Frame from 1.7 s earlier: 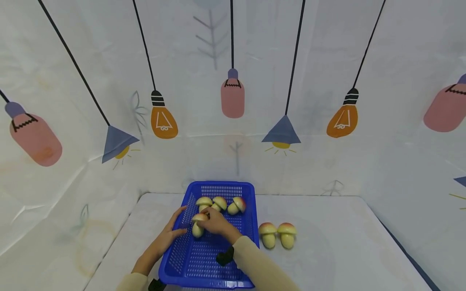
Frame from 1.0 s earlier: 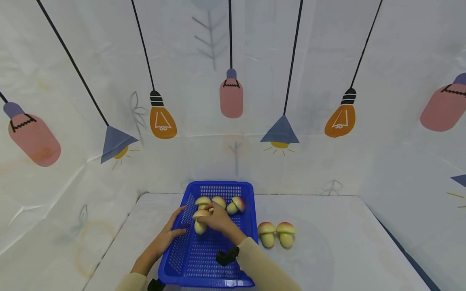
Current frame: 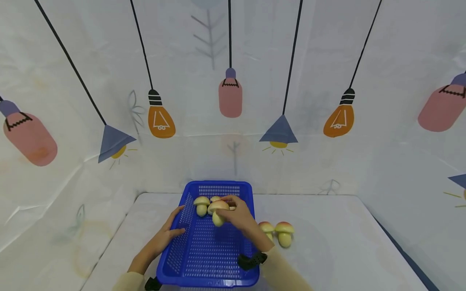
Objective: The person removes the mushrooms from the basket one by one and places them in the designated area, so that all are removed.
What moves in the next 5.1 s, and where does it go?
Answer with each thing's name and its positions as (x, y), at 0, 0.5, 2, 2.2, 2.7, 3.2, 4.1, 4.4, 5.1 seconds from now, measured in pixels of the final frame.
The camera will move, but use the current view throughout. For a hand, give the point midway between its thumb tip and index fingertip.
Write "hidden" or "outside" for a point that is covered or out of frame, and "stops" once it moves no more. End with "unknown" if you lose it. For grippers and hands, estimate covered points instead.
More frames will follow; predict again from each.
toy mushroom with red-tipped cap: (218, 213) (243, 212) (302, 222) (306, 223) (316, 228) (311, 235) (306, 236) stops
right hand: (218, 207) (243, 207) (306, 218) (311, 220) (320, 225) (314, 232) (309, 232) stops

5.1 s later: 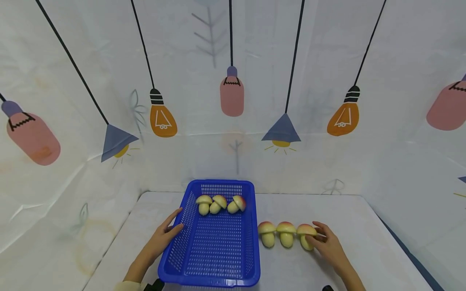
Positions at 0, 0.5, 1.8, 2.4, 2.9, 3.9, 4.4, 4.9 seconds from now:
right hand: (312, 232) (313, 230) (296, 197) (248, 197) (219, 204) (216, 204) stops

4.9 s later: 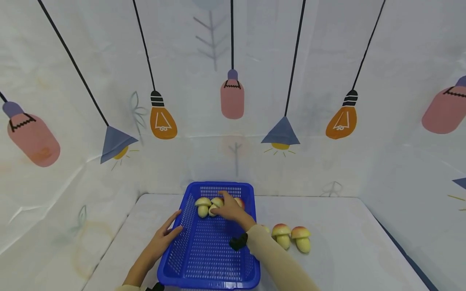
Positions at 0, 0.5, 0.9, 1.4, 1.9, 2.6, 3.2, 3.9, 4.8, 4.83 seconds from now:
toy mushroom with red-tipped cap: (216, 206) (215, 208) (214, 210) (216, 213) (214, 214) (216, 223) (216, 224) (217, 218) (232, 205) (233, 205)
right hand: (214, 203) (214, 206) (217, 209) (218, 210) (214, 211) (212, 223) (215, 223) (214, 217) (230, 203) (231, 204)

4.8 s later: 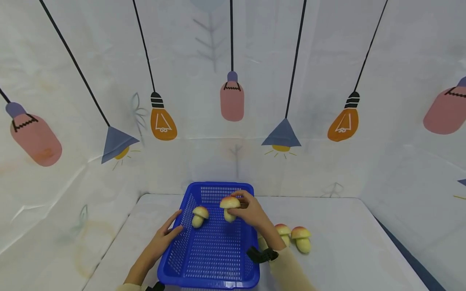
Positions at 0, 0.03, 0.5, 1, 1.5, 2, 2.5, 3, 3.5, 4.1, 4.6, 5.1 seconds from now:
toy mushroom with red-tipped cap: (230, 209) (231, 209) (240, 218) (254, 224) (272, 226) (295, 231) (307, 235) (319, 238) (324, 241) (323, 243) (321, 244) (319, 243)
right hand: (229, 206) (230, 206) (241, 214) (256, 221) (274, 224) (297, 228) (311, 232) (323, 235) (327, 238) (326, 239) (324, 239) (322, 238)

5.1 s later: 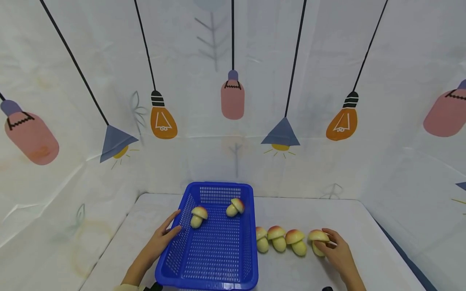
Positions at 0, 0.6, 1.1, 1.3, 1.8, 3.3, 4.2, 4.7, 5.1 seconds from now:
right hand: (321, 238) (319, 238) (319, 237) (321, 236) (319, 229) (270, 200) (216, 203) (207, 206) (203, 209)

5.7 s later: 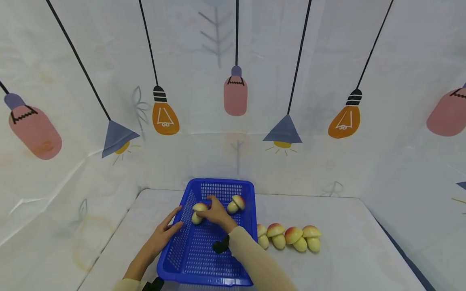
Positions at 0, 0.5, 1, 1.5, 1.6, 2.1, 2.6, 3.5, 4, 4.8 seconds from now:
toy mushroom with red-tipped cap: (199, 213) (200, 212) (200, 212) (202, 204) (201, 203) (207, 202) (215, 201) (239, 200) (259, 203) (291, 208)
right hand: (201, 208) (200, 209) (200, 209) (201, 201) (201, 200) (206, 199) (214, 197) (240, 197) (261, 200) (294, 206)

